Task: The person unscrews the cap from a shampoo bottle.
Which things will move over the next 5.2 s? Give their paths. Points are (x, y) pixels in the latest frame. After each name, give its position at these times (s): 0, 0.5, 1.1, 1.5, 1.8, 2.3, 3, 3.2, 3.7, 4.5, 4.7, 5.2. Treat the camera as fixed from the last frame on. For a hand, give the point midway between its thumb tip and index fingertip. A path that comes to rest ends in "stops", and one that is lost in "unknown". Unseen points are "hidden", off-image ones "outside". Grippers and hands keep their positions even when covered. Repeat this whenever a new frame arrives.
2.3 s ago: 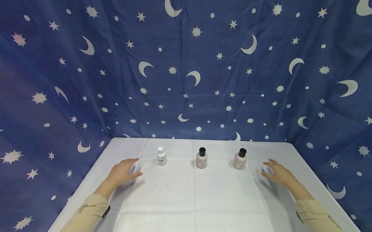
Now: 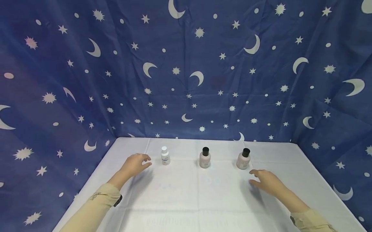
left hand: (150, 162) (151, 161) (153, 157) (158, 152) (161, 149) (163, 147) (166, 149) stops
right hand: (249, 179) (235, 180) (217, 176) (205, 177) (195, 175) (182, 168) (170, 155) (168, 154) (166, 155) (164, 156) (164, 156) (166, 158)

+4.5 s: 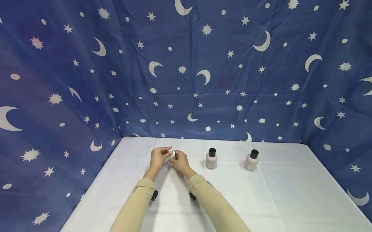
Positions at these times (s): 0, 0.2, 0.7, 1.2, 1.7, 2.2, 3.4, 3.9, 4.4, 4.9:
small white shampoo bottle: (171, 158) (172, 158) (174, 160) (176, 161) (182, 161) (191, 164) (205, 195) (206, 191) (208, 172) (207, 168)
white bottle cap: (171, 151) (171, 150) (173, 151) (175, 152) (180, 151) (189, 153) (207, 179) (209, 174) (209, 159) (206, 157)
left hand: (172, 150) (171, 149) (173, 150) (175, 151) (181, 149) (190, 152) (206, 177) (209, 173) (209, 162) (209, 157)
right hand: (170, 156) (169, 156) (171, 159) (174, 160) (178, 158) (186, 162) (203, 191) (205, 188) (205, 171) (203, 164)

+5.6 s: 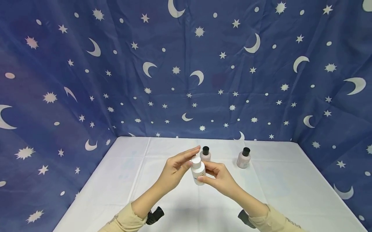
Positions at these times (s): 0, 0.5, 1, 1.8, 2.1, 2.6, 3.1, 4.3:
small white shampoo bottle: (198, 173) (200, 179) (201, 177) (203, 177) (202, 180) (201, 179) (200, 177) (199, 180)
white bottle cap: (196, 162) (199, 169) (199, 166) (201, 165) (200, 169) (200, 171) (200, 168) (197, 168)
left hand: (196, 157) (200, 167) (200, 167) (202, 163) (201, 164) (199, 170) (199, 171) (193, 158)
right hand: (195, 170) (197, 176) (197, 173) (199, 174) (199, 177) (197, 177) stops

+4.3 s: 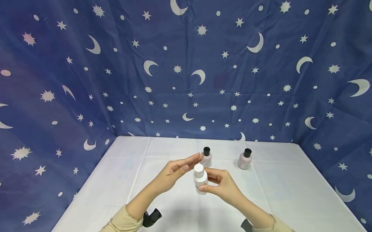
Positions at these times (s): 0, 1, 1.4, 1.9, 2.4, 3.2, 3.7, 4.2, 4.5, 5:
white bottle cap: (199, 169) (200, 169) (200, 165) (202, 166) (199, 168) (199, 164) (198, 162) stops
left hand: (195, 159) (198, 171) (201, 165) (202, 159) (201, 164) (201, 166) (197, 153) (201, 163) (202, 163) (200, 155)

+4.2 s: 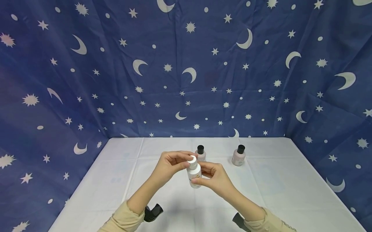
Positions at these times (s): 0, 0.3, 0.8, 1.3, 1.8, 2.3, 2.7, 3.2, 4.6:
white bottle cap: (192, 162) (191, 162) (192, 161) (192, 161) (192, 161) (191, 161) (190, 160) (188, 159) (177, 160)
left hand: (193, 162) (194, 162) (191, 154) (193, 156) (193, 156) (193, 159) (192, 159) (189, 157) (181, 160)

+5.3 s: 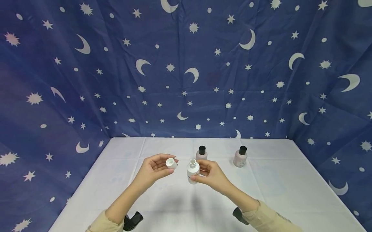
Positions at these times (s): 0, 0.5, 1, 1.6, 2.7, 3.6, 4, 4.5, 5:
small white shampoo bottle: (193, 171) (189, 167) (183, 166) (172, 160) (161, 155) stops
white bottle cap: (171, 164) (158, 166) (156, 172) (154, 175) (157, 184) (158, 190) stops
left hand: (174, 164) (162, 167) (158, 172) (155, 176) (158, 183) (159, 192) stops
right hand: (190, 170) (186, 166) (181, 165) (169, 159) (159, 154) (160, 156) stops

